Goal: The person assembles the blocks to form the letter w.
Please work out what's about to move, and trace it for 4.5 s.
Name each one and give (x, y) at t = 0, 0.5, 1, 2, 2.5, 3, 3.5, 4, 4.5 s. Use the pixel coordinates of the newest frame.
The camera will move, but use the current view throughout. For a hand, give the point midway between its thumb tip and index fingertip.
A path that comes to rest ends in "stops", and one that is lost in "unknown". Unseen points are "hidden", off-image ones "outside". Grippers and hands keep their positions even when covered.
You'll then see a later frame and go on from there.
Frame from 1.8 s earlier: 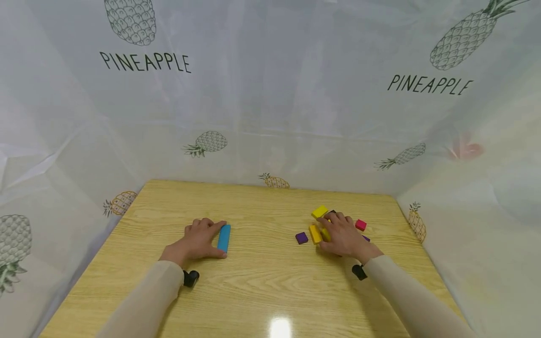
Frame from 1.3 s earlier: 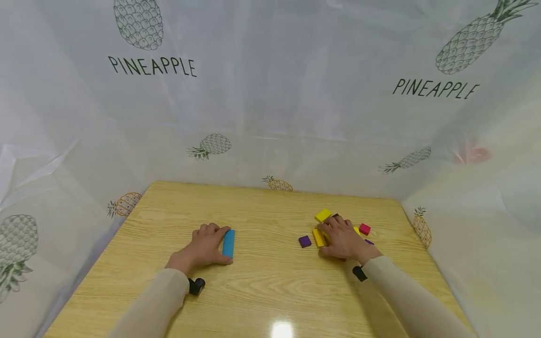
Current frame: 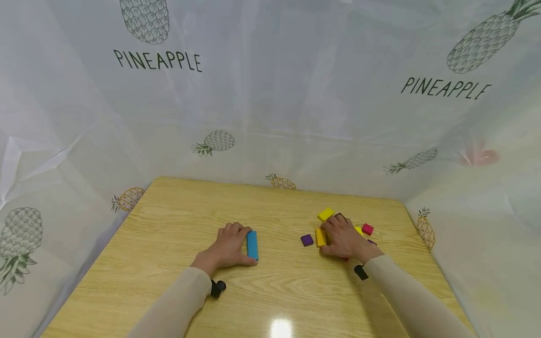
orange rectangular block: (320, 237) (321, 236) (320, 236) (319, 230) (290, 220) (260, 217) (251, 217) stops
right hand: (324, 241) (324, 241) (323, 241) (322, 235) (292, 225) (262, 220) (254, 220) stops

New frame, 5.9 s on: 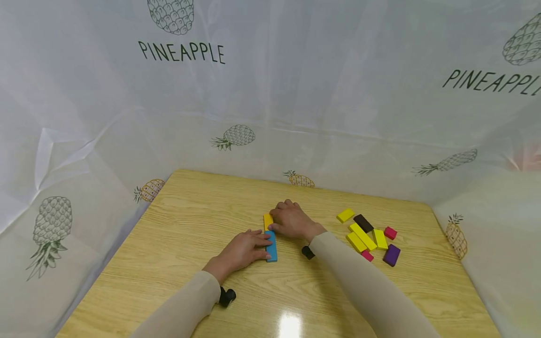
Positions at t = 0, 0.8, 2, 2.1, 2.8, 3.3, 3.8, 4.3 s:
right hand: (269, 222) (270, 223) (293, 225) (295, 225) (324, 232) (331, 240) (330, 243) (326, 248)

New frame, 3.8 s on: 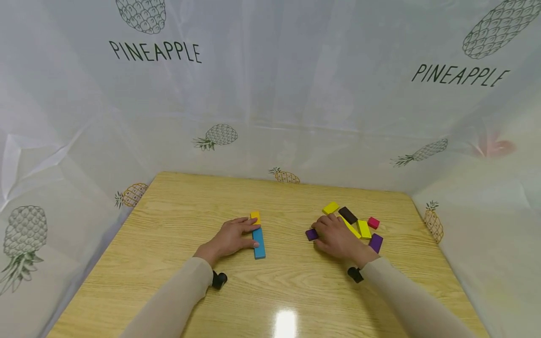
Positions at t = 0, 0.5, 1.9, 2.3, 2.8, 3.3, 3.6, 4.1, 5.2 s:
small purple square block: (311, 235) (309, 237) (274, 259) stops
right hand: (316, 237) (313, 242) (277, 264) (274, 266) (273, 266) (273, 266) (277, 262) (303, 248) (348, 251)

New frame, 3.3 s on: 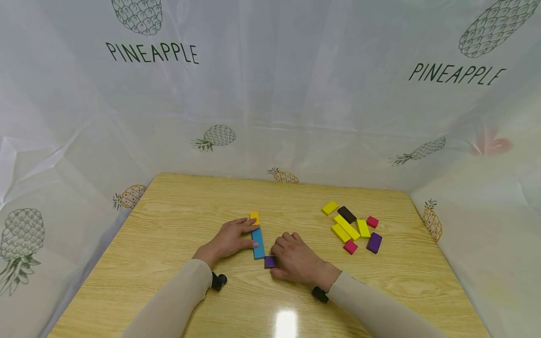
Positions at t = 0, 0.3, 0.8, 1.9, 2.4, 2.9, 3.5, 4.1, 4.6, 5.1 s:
yellow rectangular block: (341, 233) (341, 233) (341, 233) (341, 233) (331, 231) (326, 235) (326, 234) (323, 234) (302, 239) (287, 244)
right hand: (273, 267) (277, 262) (303, 248) (347, 251) (330, 252) (333, 241) (331, 240) (328, 240) (306, 243) (291, 249)

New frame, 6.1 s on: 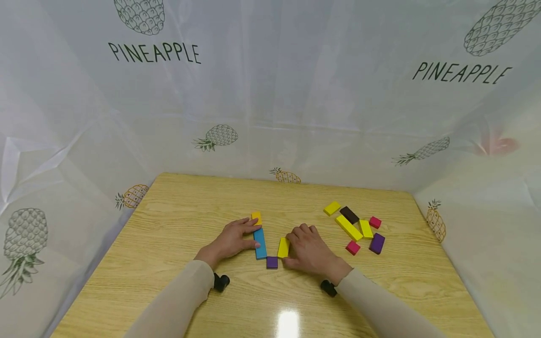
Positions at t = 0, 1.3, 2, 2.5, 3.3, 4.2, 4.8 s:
yellow rectangular block: (332, 207) (332, 207) (332, 207) (330, 208) (331, 208) (311, 212) (292, 219)
right hand: (287, 253) (297, 239) (326, 213) (335, 210) (338, 215) (316, 218) (297, 225)

